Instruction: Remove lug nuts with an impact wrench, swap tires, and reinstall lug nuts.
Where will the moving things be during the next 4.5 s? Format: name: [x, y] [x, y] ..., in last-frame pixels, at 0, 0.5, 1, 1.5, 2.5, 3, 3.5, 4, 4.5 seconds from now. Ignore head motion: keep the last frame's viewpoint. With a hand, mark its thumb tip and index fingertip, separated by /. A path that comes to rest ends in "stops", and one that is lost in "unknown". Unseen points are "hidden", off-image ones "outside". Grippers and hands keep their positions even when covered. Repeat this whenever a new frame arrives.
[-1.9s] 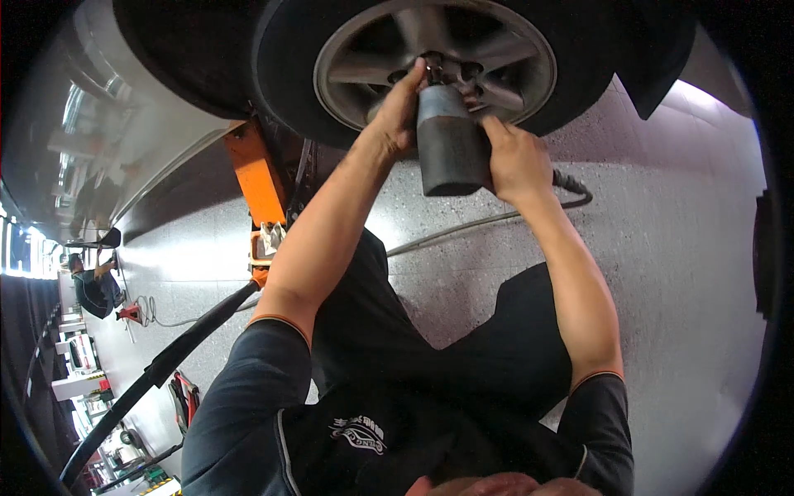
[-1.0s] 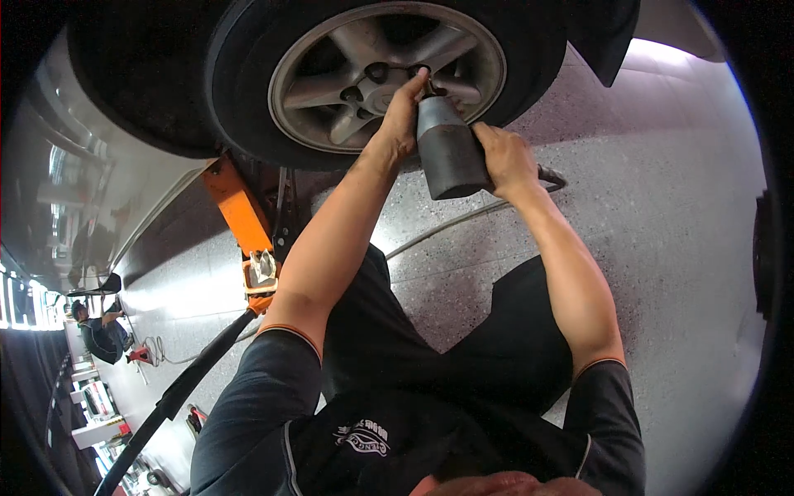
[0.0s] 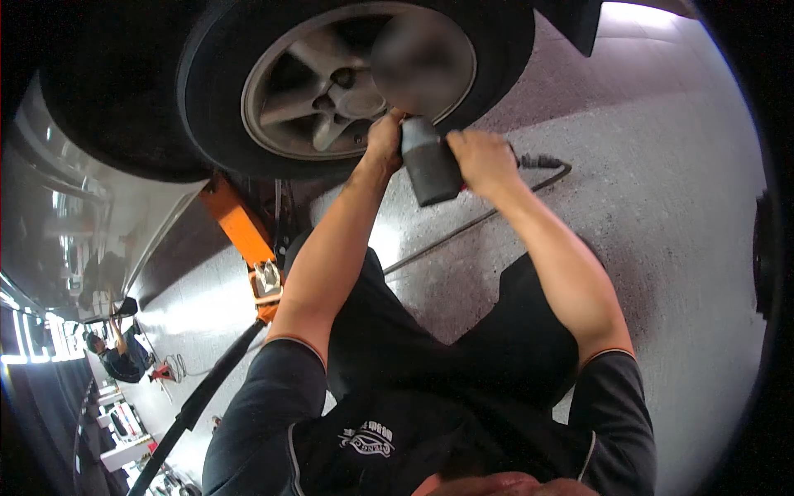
pneumatic impact wrench: [429, 161] [429, 182] [412, 174] [448, 248] hidden hidden hidden outside [93, 459]
grey air hose: [478, 221] [466, 235] [449, 220] [408, 269] hidden [169, 469] [170, 393] [90, 462] [79, 433]
left hand: [402, 92]/[417, 101] [397, 122]/[418, 128] [376, 120]/[401, 125] [434, 195]/[427, 188] unknown
right hand: [460, 147]/[456, 138] [462, 170]/[454, 156] [437, 160]/[436, 155] [469, 241]/[450, 198] outside [160, 471]/[191, 467] [142, 371]/[143, 373] [153, 380]/[158, 380] [98, 409]/[106, 410]

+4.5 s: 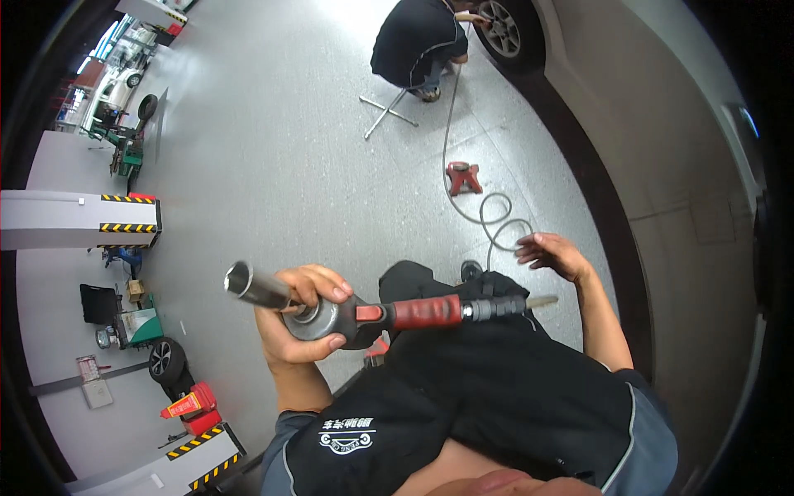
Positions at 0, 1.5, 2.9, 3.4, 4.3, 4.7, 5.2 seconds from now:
pneumatic impact wrench: [345, 319] [466, 54] [487, 65] stops
grey air hose: [542, 301] [503, 66] [517, 87] [507, 83] [522, 87] stops
left hand: [342, 337]/[302, 303] [485, 41]/[486, 57] [501, 57]/[500, 63] [505, 54]/[502, 61] [501, 36]/[499, 39] [499, 33]/[498, 34] [500, 35]/[499, 32]
right hand: [536, 239]/[521, 247] [464, 56]/[480, 49] [492, 74]/[495, 70] stops

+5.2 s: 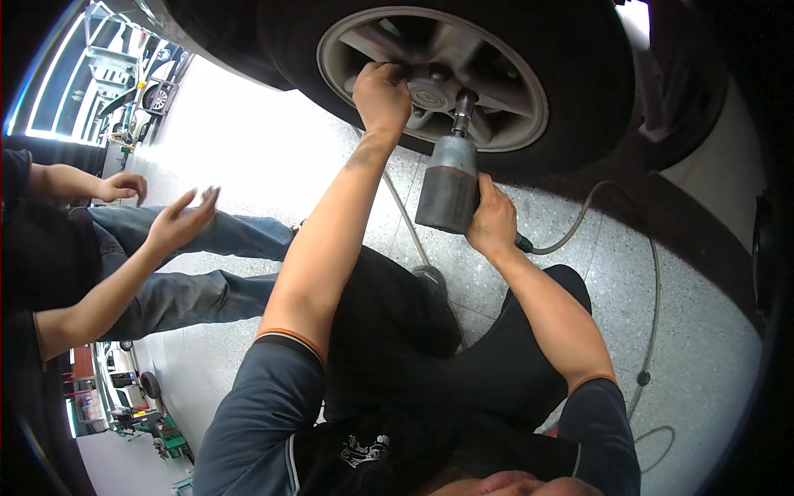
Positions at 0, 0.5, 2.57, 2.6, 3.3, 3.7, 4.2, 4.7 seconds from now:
pneumatic impact wrench: [449, 184] [447, 185] [416, 194] [419, 195] [427, 179] [427, 176] [400, 202] [408, 159]
grey air hose: [595, 190] [604, 198] [587, 240] [599, 236] [549, 205] [558, 212] [524, 209] [530, 204]
left hand: [403, 76]/[393, 70] [444, 113]/[430, 123] [431, 137]/[436, 146] [431, 138]/[435, 145] [439, 139]/[444, 140] [433, 123]/[445, 134] [406, 125]/[422, 145] [419, 106]/[431, 111]
right hand: [474, 207]/[478, 188] [469, 210]/[476, 178] [445, 211]/[443, 192] [447, 209]/[444, 191] [452, 188]/[452, 180] [455, 187]/[455, 176] [430, 216]/[424, 182] [442, 161]/[442, 147]

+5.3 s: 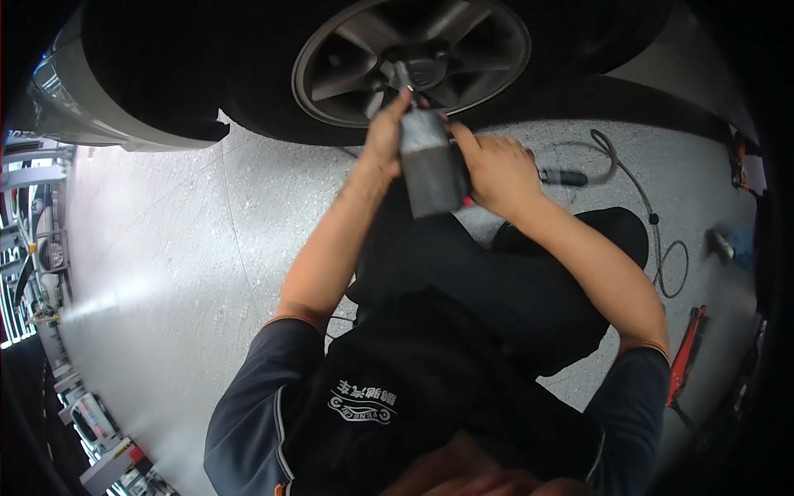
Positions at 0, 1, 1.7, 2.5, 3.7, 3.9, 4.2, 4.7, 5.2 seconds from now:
pneumatic impact wrench: [431, 164] [454, 171] [467, 144] [463, 136] [395, 166] [393, 170] [401, 162] [390, 150] [388, 155]
grey air hose: [608, 151] [614, 153] [602, 128] [630, 130] [576, 163] [584, 161] [570, 166] [557, 159] [572, 159]
left hand: [411, 93]/[430, 108] [430, 107]/[450, 121] [442, 75]/[452, 85] [428, 74]/[459, 74] [362, 107]/[387, 114] [369, 105]/[388, 117] [361, 105]/[388, 106] [381, 107]/[392, 106] [366, 103]/[386, 109]
right hand: [482, 164]/[469, 143] [487, 170]/[469, 142] [497, 149]/[491, 129] [504, 129]/[492, 112] [438, 166]/[429, 152] [439, 171]/[428, 155] [434, 164]/[425, 147] [428, 143]/[424, 133] [434, 158]/[419, 137]

